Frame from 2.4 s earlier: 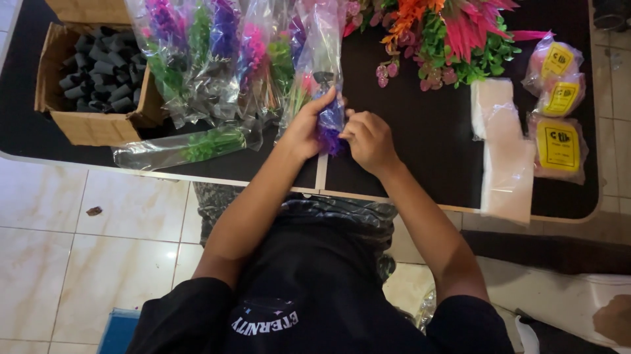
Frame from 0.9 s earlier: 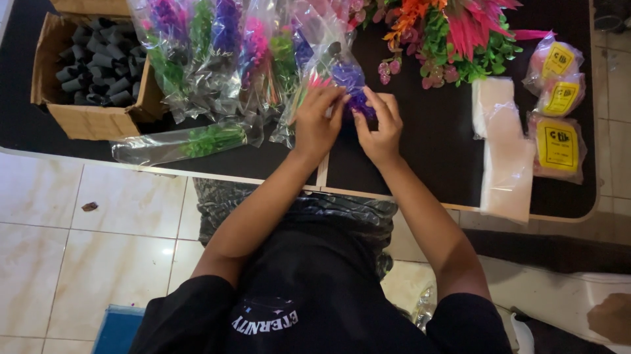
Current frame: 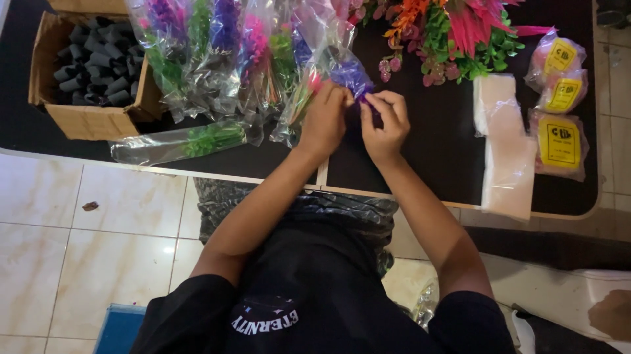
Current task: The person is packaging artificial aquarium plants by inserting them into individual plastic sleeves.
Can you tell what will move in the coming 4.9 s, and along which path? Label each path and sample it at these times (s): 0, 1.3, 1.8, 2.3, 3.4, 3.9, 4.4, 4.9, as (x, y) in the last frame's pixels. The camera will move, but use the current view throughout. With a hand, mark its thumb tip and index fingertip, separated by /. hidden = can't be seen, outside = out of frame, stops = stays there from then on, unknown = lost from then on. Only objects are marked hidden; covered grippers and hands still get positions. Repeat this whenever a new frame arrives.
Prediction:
purple artificial plant: (350, 79) (349, 74) (363, 71) (364, 76) (349, 72) (356, 72) (365, 73) (331, 81)
clear plastic sleeve: (338, 54) (343, 51) (360, 54) (360, 64) (347, 60) (354, 68) (365, 75) (333, 85)
left hand: (345, 99)/(347, 101) (347, 92)/(345, 96) (364, 108)/(362, 107) (369, 115)/(366, 116) (368, 117)/(362, 115) (385, 135)/(375, 137) (362, 114)/(360, 109) (327, 74)/(334, 64)
right hand: (365, 100)/(367, 94) (355, 105)/(355, 94) (369, 105)/(375, 96) (381, 96)/(389, 98) (362, 100)/(368, 91) (359, 98)/(379, 109) (384, 98)/(395, 121) (348, 112)/(366, 106)

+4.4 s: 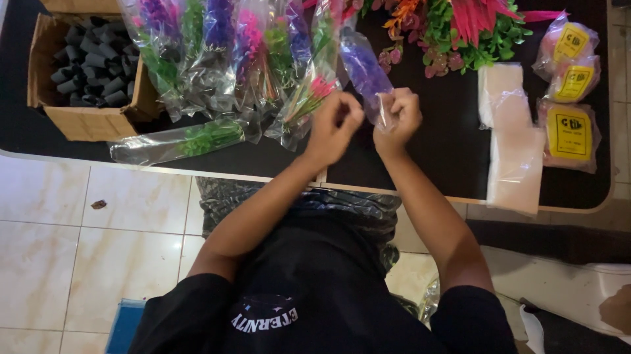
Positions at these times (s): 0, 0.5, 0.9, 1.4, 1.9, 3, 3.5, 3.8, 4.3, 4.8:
purple artificial plant: (364, 67) (328, 76) (321, 79) (315, 76) (314, 81) (315, 80) (305, 84) (323, 80) (323, 76) (319, 73)
clear plastic sleeve: (364, 69) (330, 80) (322, 81) (317, 80) (316, 83) (317, 82) (310, 88) (325, 84) stops
left hand: (361, 109)/(359, 104) (323, 69)/(331, 58) (305, 68)/(313, 52) (278, 58)/(307, 38) (272, 54)/(299, 42) (282, 55)/(290, 38) (267, 62)/(280, 54) (315, 71)/(290, 42) (346, 88)/(338, 72) (340, 81)/(334, 73)
right hand: (384, 92)/(396, 116) (346, 108)/(365, 100) (364, 98)/(359, 92) (346, 105)/(354, 95) (350, 106)/(353, 103) (355, 105)/(359, 104) (341, 115)/(346, 92) (343, 107)/(348, 92) (348, 108)/(356, 112) (348, 105)/(353, 105)

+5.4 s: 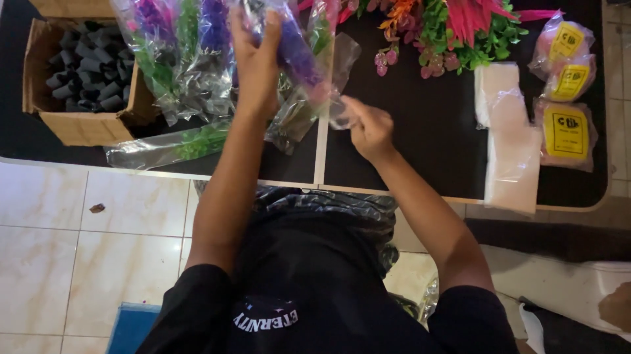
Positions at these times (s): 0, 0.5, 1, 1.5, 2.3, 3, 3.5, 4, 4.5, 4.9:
purple artificial plant: (291, 47) (276, 74) (278, 45) (316, 69) (329, 83) stops
clear plastic sleeve: (298, 57) (294, 80) (288, 33) (328, 55) (347, 73) stops
clear plastic sleeve: hidden hidden hidden hidden hidden (497, 100) (339, 109) (339, 87) (372, 82) (378, 87)
left hand: (270, 17)/outside (246, 43)/(232, 23) (278, 67)/(250, 59) (336, 92)/(318, 69) (342, 105)/(336, 79) (333, 118)/(323, 102) (340, 125)/(326, 94) (295, 90)/(305, 84) (300, 98)/(307, 83) (310, 101)/(311, 78)
right hand: (355, 110)/(345, 99) (368, 93)/(369, 90) (372, 89)/(376, 83) (365, 92)/(367, 88) (475, 126)/(510, 98) (489, 108)/(494, 102) (355, 101)/(357, 103) (380, 77)/(375, 77) (439, 81)/(422, 87) (454, 81)/(438, 83)

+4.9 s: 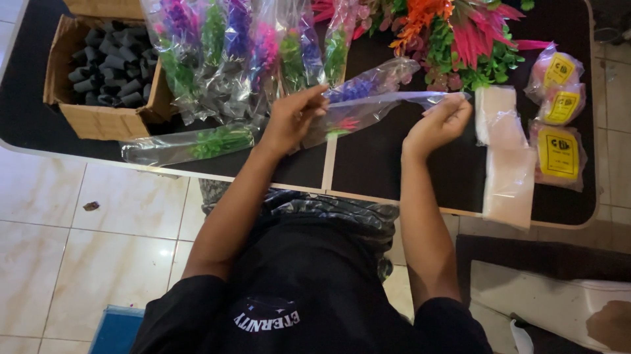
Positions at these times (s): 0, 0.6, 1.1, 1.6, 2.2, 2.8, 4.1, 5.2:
clear plastic sleeve: (389, 99) (376, 105) (388, 107) (374, 106) (364, 134) (369, 131) (353, 136) (314, 168)
left hand: (325, 108)/(329, 87) (308, 94)/(309, 104) (339, 120)/(335, 102) (329, 110)/(332, 98) (336, 122)/(327, 90) (329, 111)/(323, 76) (332, 141)/(344, 100) (340, 139)/(333, 117)
right hand: (461, 99)/(445, 100) (449, 96)/(438, 98) (459, 98)/(442, 100) (412, 85)/(449, 76) (325, 143)/(340, 100) (332, 127)/(350, 99) (339, 136)/(351, 135) (329, 134)/(341, 133)

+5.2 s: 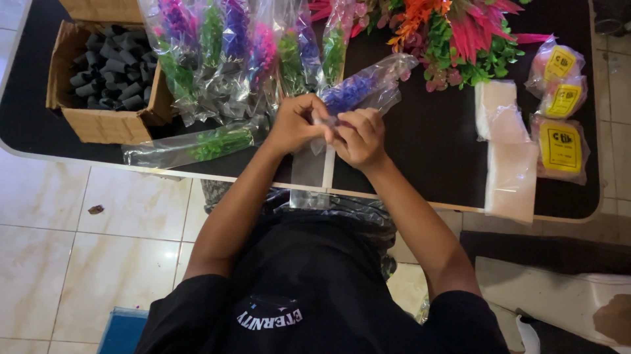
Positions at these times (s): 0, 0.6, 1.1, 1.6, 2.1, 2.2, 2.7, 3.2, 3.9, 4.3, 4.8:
clear plastic sleeve: (313, 165) (301, 165) (301, 166) (299, 166) (299, 166) (298, 166) (296, 167) (296, 167) (299, 170) (300, 168) (304, 169)
left hand: (338, 136)/(330, 114) (343, 130)/(342, 113) (341, 129)/(341, 117) (336, 138)/(331, 125) (335, 121)/(340, 118) (336, 127)/(338, 119) (336, 130)/(333, 123) (337, 131)/(336, 121) (334, 137)/(334, 126) (337, 137)/(337, 125) (337, 144)/(335, 128)
right hand: (326, 131)/(339, 130) (337, 123)/(342, 120) stops

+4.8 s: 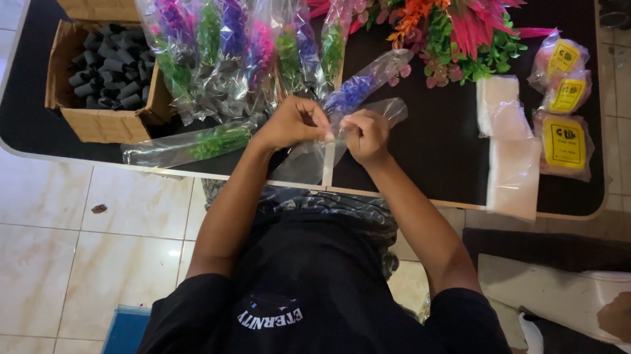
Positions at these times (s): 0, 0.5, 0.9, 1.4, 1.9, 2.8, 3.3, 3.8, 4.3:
clear plastic sleeve: (305, 166) (310, 163) (306, 165) (306, 163) (307, 160) (313, 152) (315, 147) stops
left hand: (338, 142)/(335, 125) (335, 129)/(336, 123) (337, 132)/(337, 125) (339, 140)/(339, 121) (335, 139)/(338, 121) (337, 144)/(332, 132) (330, 130)/(329, 128) (331, 126)/(332, 127) (334, 137)/(332, 130)
right hand: (339, 122)/(345, 119) (346, 119)/(351, 116) (345, 121)/(351, 116) (350, 117)/(355, 114) (356, 116)/(360, 113) (361, 112)/(363, 109) stops

